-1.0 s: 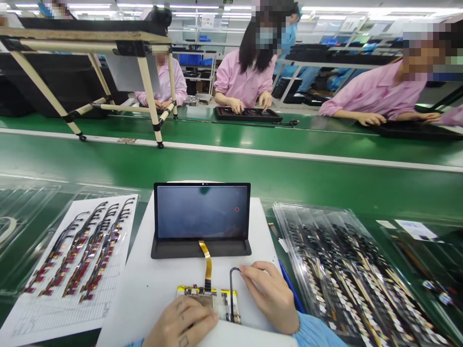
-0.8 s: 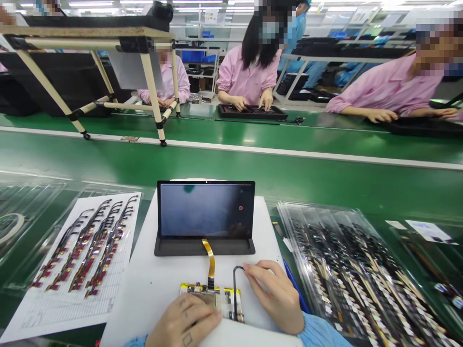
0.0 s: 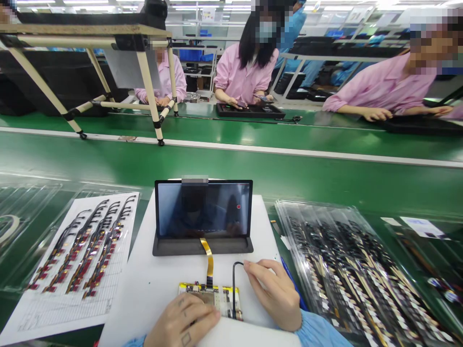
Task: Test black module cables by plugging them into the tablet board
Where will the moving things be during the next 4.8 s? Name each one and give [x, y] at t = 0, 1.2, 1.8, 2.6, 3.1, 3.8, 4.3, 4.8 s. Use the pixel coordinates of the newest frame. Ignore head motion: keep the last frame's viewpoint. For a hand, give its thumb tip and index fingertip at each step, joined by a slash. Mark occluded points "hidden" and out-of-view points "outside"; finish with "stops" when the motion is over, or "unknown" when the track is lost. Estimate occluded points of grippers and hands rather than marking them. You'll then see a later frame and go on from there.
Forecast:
left hand: [207, 340]/[221, 315] [209, 341]/[222, 316] outside/[222, 322] outside/[224, 320] [209, 343]/[224, 318] outside/[224, 319] [212, 333]/[224, 314] [212, 333]/[222, 314]
right hand: [251, 265]/[244, 265] [265, 279]/[249, 271] [265, 292]/[251, 282] [264, 287]/[256, 280] [263, 282]/[256, 278] [253, 269]/[244, 267] [256, 273]/[244, 267] [256, 273]/[242, 267]

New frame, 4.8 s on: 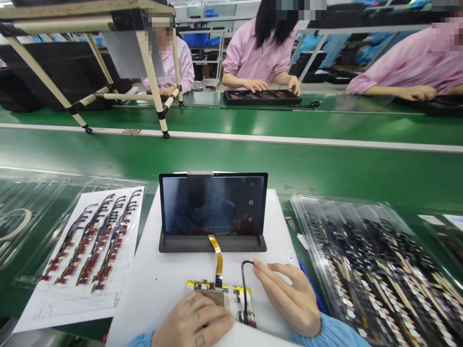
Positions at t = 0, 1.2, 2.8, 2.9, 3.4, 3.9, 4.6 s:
left hand: [222, 340]/[233, 319] [197, 333]/[204, 288] [181, 209]/[161, 192] [174, 207]/[161, 191] [161, 204]/[162, 193] [162, 204]/[162, 194] [156, 205]/[162, 193]
right hand: [271, 275]/[255, 268] [264, 271]/[255, 272] [278, 291]/[265, 278] [276, 288]/[260, 277] [271, 277]/[257, 272] [270, 275]/[257, 270] [269, 273]/[257, 270]

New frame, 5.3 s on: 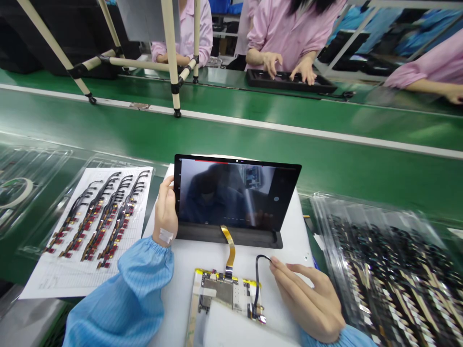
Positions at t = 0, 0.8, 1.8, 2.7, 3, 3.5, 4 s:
right hand: [283, 271]/[271, 264] [283, 272]/[271, 265] [286, 270]/[276, 269] [286, 270]/[278, 271] [287, 272]/[276, 268] stops

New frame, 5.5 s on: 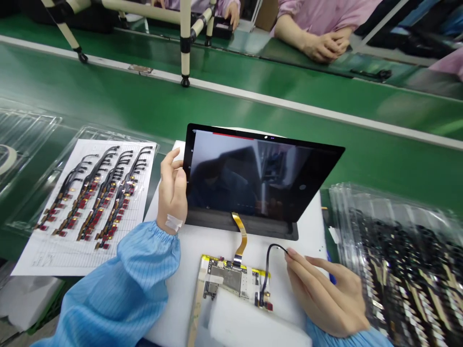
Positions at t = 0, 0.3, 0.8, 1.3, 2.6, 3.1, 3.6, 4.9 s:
left hand: [180, 170]/[179, 149] [222, 208]/[242, 199] [253, 237]/[258, 210] [205, 188]/[213, 156] [210, 185]/[214, 155] [186, 179]/[175, 146] [189, 212]/[201, 192] outside/[257, 323]
right hand: [292, 259]/[287, 257] [298, 261]/[288, 259] [308, 267]/[293, 261] [317, 269]/[301, 265] [311, 259]/[303, 257] [279, 248]/[274, 223] [292, 248]/[291, 229] [321, 232]/[333, 203]

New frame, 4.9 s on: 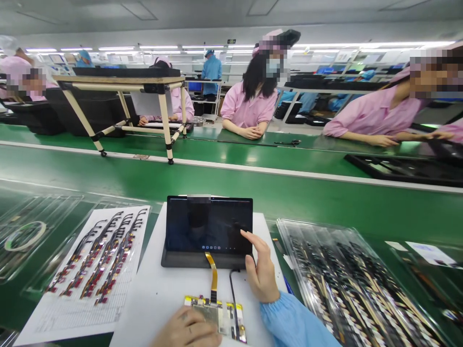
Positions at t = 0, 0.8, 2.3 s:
right hand: [248, 254]/[245, 233] [253, 248]/[256, 228] [252, 250]/[243, 238]

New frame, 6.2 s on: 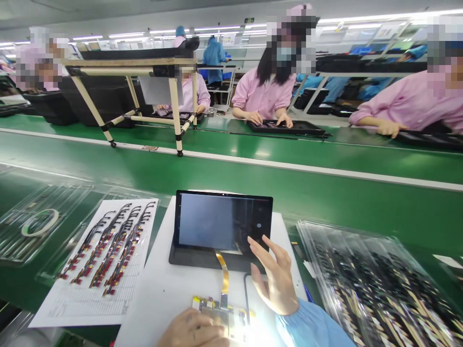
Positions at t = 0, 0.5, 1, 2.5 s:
right hand: [256, 258]/[250, 244] [268, 256]/[262, 242] [270, 256]/[264, 244] [248, 266]/[244, 249]

